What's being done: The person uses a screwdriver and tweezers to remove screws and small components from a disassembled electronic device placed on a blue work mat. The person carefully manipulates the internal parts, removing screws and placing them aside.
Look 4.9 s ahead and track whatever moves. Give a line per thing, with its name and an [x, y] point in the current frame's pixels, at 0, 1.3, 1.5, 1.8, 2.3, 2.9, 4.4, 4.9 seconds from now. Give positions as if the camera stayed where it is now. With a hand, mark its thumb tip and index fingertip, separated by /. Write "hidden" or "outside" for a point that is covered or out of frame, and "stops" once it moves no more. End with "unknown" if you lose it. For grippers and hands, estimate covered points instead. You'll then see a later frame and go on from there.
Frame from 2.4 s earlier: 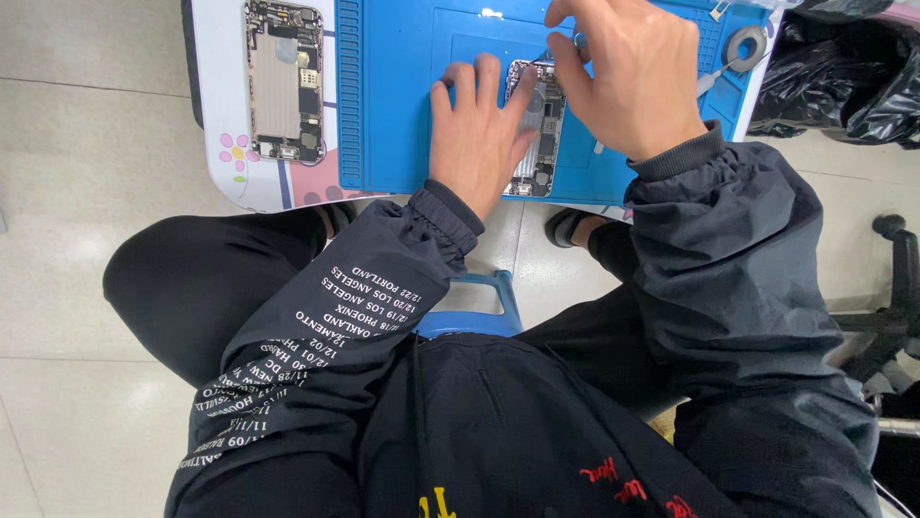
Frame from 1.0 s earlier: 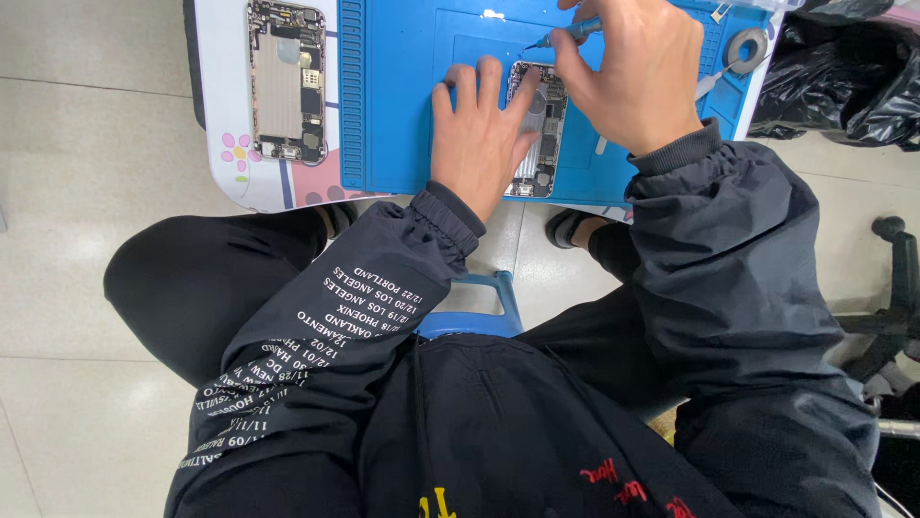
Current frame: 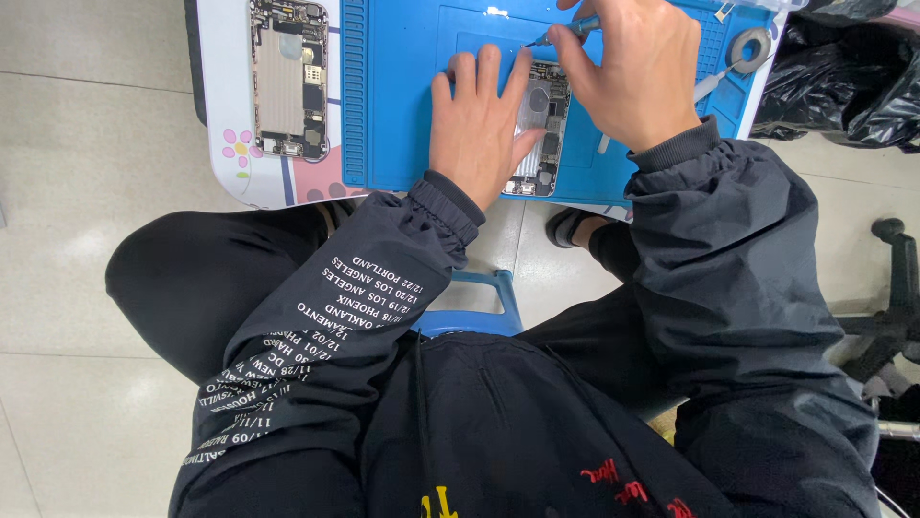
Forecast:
blue precision screwdriver: [576, 29] [586, 29] [587, 31] [587, 30] [586, 33] [602, 32] [737, 105] [735, 106]
left hand: [542, 128]/[518, 50] [538, 119]/[525, 48] [538, 118]/[522, 49] [538, 118]/[521, 47] [539, 119]/[522, 47] [537, 119]/[533, 39] [538, 152]/[524, 71] [537, 147]/[522, 75]
right hand: [556, 25]/[568, 3] [565, 25]/outside [562, 28]/[574, 0] [565, 29]/[574, 3] [569, 32]/[575, 7] [588, 28]/[594, 9] [730, 126]/[754, 90] [631, 65]/[651, 85]

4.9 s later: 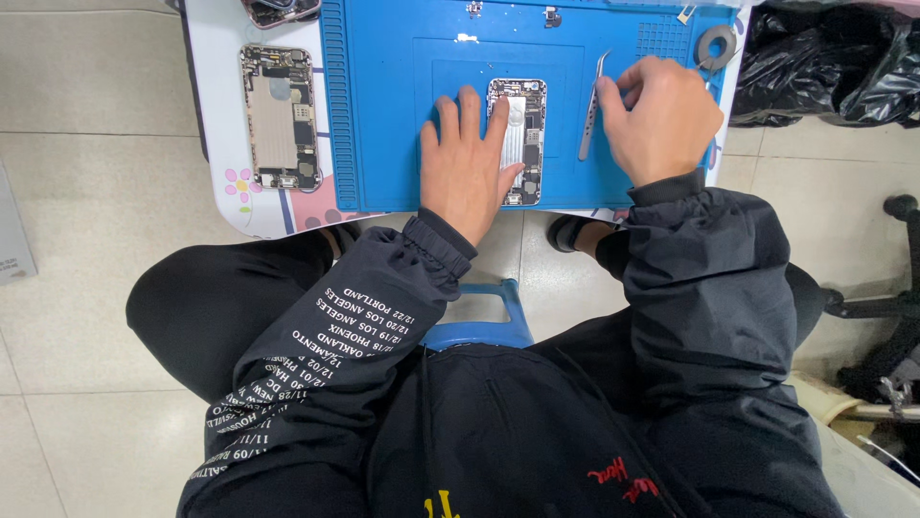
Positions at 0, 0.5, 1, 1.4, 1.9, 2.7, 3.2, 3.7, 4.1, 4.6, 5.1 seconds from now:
curved metal tweezers: [592, 107] [581, 69] [609, 74] [594, 53] [554, 46] [548, 52] [555, 16] stops
right hand: [601, 78]/[622, 96] [578, 77]/[598, 76] [583, 71]/[584, 72] [562, 55]/[563, 48] [523, 58]/[523, 53] [522, 60]/[519, 69] [529, 17]/[530, 6] [522, 14]/[521, 8] [524, 14]/[525, 5] [528, 16]/[527, 9] [524, 16]/[521, 22]

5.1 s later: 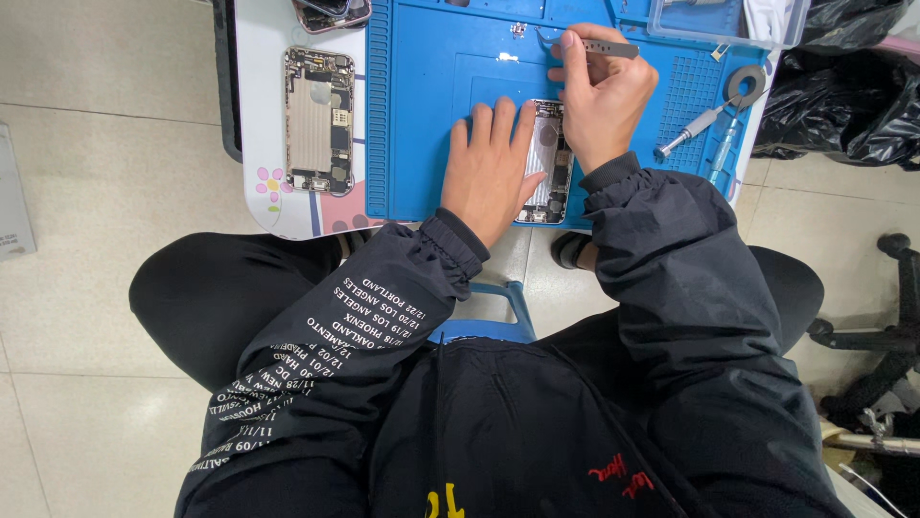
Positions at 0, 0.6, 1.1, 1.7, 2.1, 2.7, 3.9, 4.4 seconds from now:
curved metal tweezers: [592, 46] [590, 47] [591, 47] [594, 47] [592, 45] [591, 46] [567, 97] [590, 50]
right hand: [567, 40]/[561, 43] [565, 43]/[565, 33] [567, 41]/[567, 34] [570, 43]/[568, 33] [568, 42]/[568, 31] [565, 41]/[567, 32] [545, 98]/[544, 85] [565, 55]/[567, 37]

